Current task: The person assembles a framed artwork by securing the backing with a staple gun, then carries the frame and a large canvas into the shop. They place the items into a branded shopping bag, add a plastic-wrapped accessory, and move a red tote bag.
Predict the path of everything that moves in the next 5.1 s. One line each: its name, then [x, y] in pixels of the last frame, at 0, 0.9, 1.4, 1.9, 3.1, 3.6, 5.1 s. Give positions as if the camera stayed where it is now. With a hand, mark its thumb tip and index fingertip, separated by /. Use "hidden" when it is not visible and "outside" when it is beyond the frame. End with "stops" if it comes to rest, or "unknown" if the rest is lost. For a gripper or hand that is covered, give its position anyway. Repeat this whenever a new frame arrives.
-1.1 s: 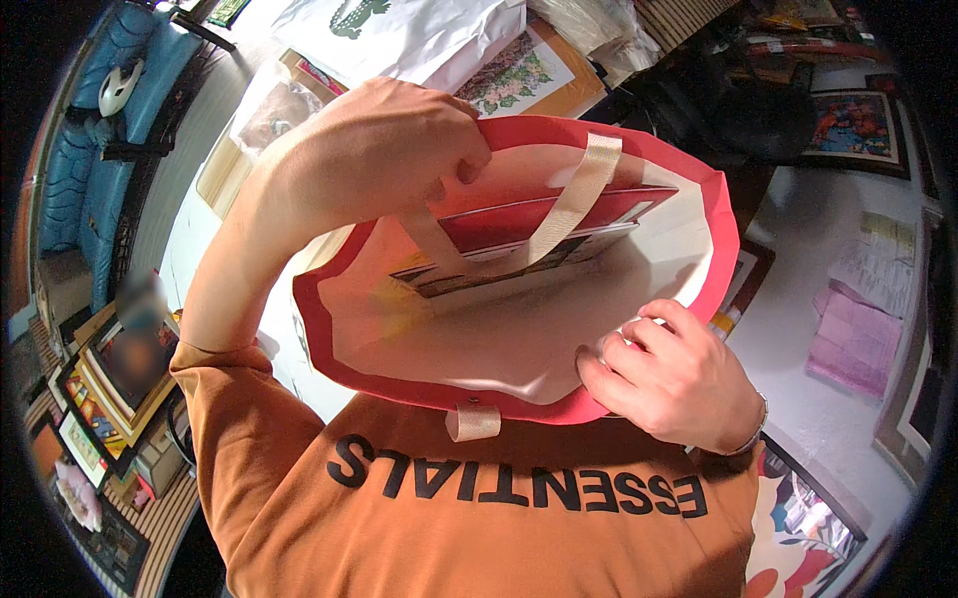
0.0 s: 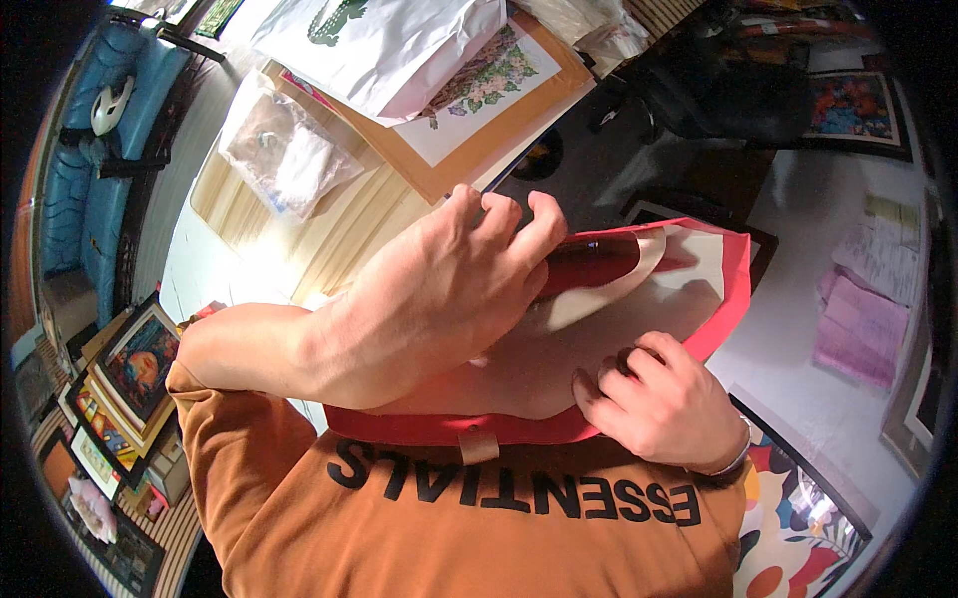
red tote bag with cream handles: [557, 332] [585, 336] [697, 306] [703, 250] [634, 246] [640, 248] hidden
left hand: [493, 303]/[500, 250] [511, 367]/[520, 334] [577, 345]/[601, 337] [690, 256]/[702, 239] [469, 322]/[460, 324] [443, 347]/[440, 346] [409, 516]/[410, 509]
right hand: [611, 409]/[595, 385] [614, 411]/[600, 385] [626, 346]/[627, 337] [688, 296]/[689, 294] [632, 273]/[643, 268] [565, 245]/[563, 244] [308, 457]/[311, 449]

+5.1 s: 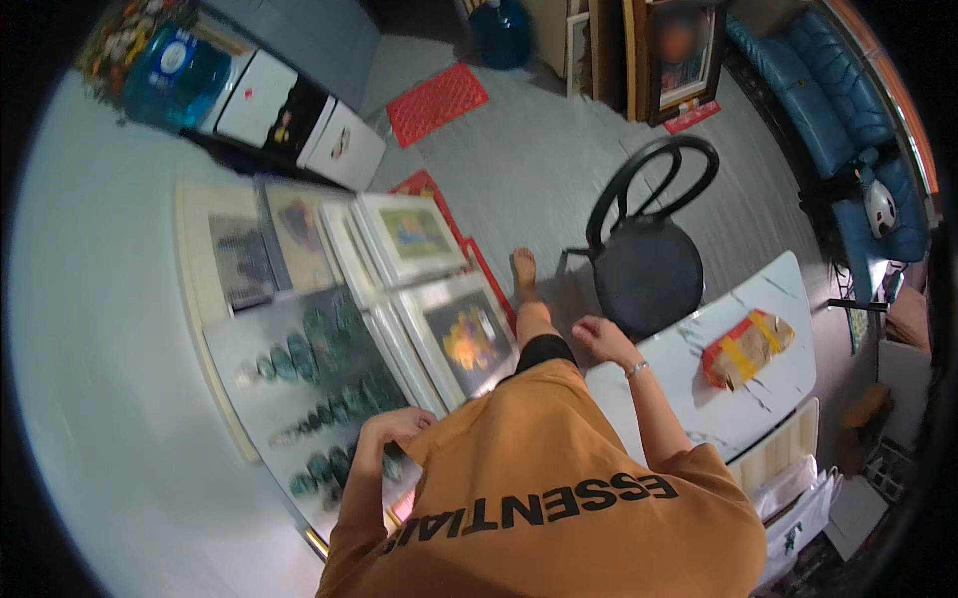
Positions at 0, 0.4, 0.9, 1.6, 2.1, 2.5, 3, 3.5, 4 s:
left hand: [437, 435]/[438, 426] [463, 261]/[476, 252] [503, 86]/[520, 100] [709, 56]/[718, 75] [826, 144]/[820, 148] [875, 207]/[869, 219] [909, 300]/[902, 315] [903, 399]/[897, 407] [875, 411]/[873, 407]
right hand: [575, 334]/[575, 334] [511, 180]/[507, 190] [613, 104]/[608, 114] [741, 133]/[735, 137] [804, 213]/[796, 218] [758, 244]/[748, 244] [840, 365]/[833, 366] [832, 381]/[828, 379] [827, 460]/[821, 457]

